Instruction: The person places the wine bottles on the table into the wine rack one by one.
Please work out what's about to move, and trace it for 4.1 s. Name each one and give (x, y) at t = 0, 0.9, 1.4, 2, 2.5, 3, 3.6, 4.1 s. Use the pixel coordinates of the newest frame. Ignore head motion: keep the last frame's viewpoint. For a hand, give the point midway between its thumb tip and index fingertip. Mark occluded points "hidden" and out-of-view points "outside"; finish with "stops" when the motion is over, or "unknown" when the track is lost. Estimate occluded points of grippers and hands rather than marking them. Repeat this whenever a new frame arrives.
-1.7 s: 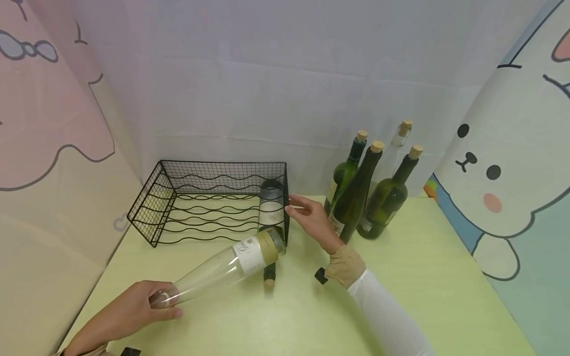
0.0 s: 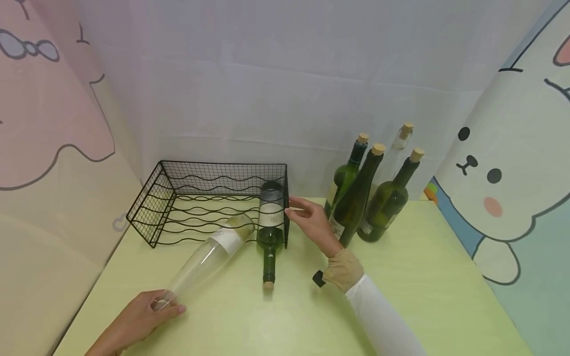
clear tapered wine bottle with white and gold label: (208, 259) (233, 245) (236, 235) stops
left hand: (179, 306) (225, 297) (238, 276) (242, 264) (238, 264) (239, 266) (238, 264) (234, 259)

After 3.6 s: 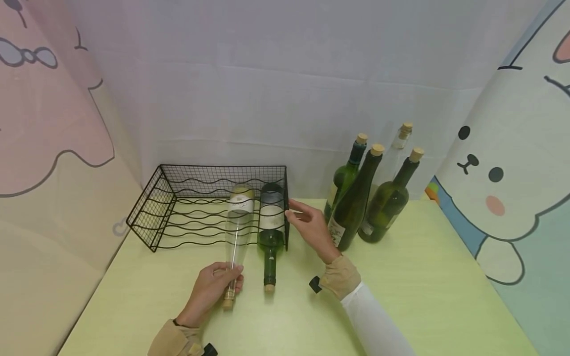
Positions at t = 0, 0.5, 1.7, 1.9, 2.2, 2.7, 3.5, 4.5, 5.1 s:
tall tapered dark green wine bottle: (354, 201) (354, 201) (354, 201) (354, 201) (353, 204) (354, 208) (388, 254) (400, 269) (373, 275)
left hand: (238, 267) (235, 262) (233, 257) (263, 262) (288, 266) (294, 273) (291, 276) (284, 274) (288, 277)
right hand: (286, 206) (286, 207) (356, 229) (349, 225) (340, 220) (338, 226) (365, 269) (394, 296) (382, 299)

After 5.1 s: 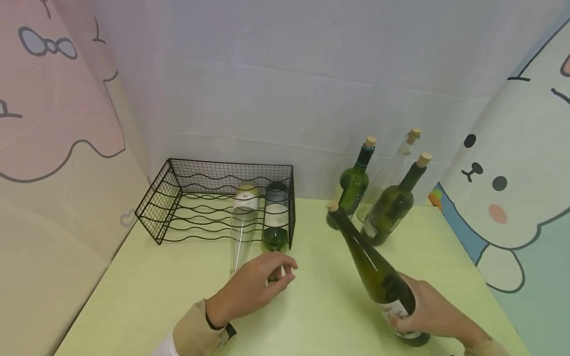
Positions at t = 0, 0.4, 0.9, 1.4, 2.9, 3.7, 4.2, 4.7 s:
tall tapered dark green wine bottle: (378, 276) (363, 279) (343, 295) (335, 293) (326, 288) (304, 273) (268, 269) (243, 265)
left hand: (293, 274) (302, 270) (304, 281) (301, 297) (278, 301) (253, 294) (224, 294) (198, 291)
right hand: (384, 300) (380, 298) (374, 297) (369, 295) (355, 291) (367, 248) (334, 231) (294, 203)

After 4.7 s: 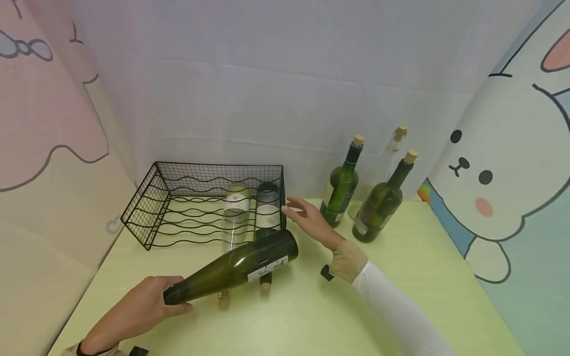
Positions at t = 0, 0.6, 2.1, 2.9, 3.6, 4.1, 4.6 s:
tall tapered dark green wine bottle: (234, 268) (214, 271) hidden (163, 265) (180, 255) (188, 252) (195, 239)
left hand: (189, 296) (162, 302) unknown

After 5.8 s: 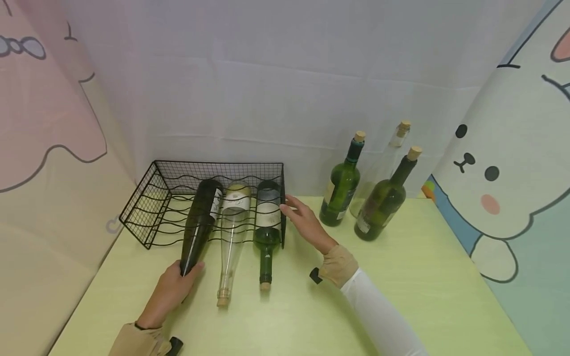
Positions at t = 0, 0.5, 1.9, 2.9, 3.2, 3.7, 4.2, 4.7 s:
left hand: (197, 267) (191, 267) (195, 274) (194, 269) (187, 265) (176, 255) (213, 240) (276, 248)
right hand: (282, 200) (282, 200) (282, 199) (287, 207) (306, 225) (382, 227) (381, 219) (370, 214)

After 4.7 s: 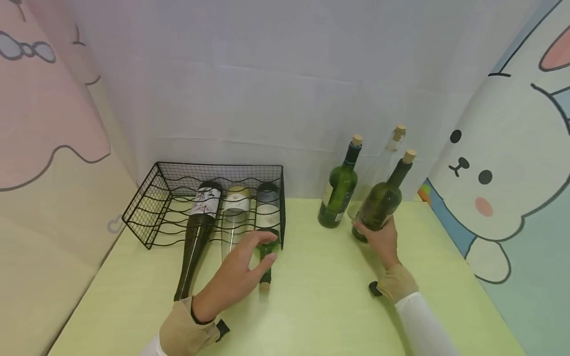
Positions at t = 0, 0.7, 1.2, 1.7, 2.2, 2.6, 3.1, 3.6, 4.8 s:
olive green wine bottle with brown and cream label: (381, 202) (384, 221) (398, 242) (399, 247) (378, 251) (361, 257) (345, 268) (335, 274) (322, 278)
left hand: (276, 247) (301, 264) (299, 268) (294, 267) (290, 260) (300, 252) (311, 269) (314, 286) (296, 306)
right hand: (367, 215) (368, 234) (382, 256) (394, 266) (390, 264) (387, 262) (378, 263) (369, 267) (358, 269)

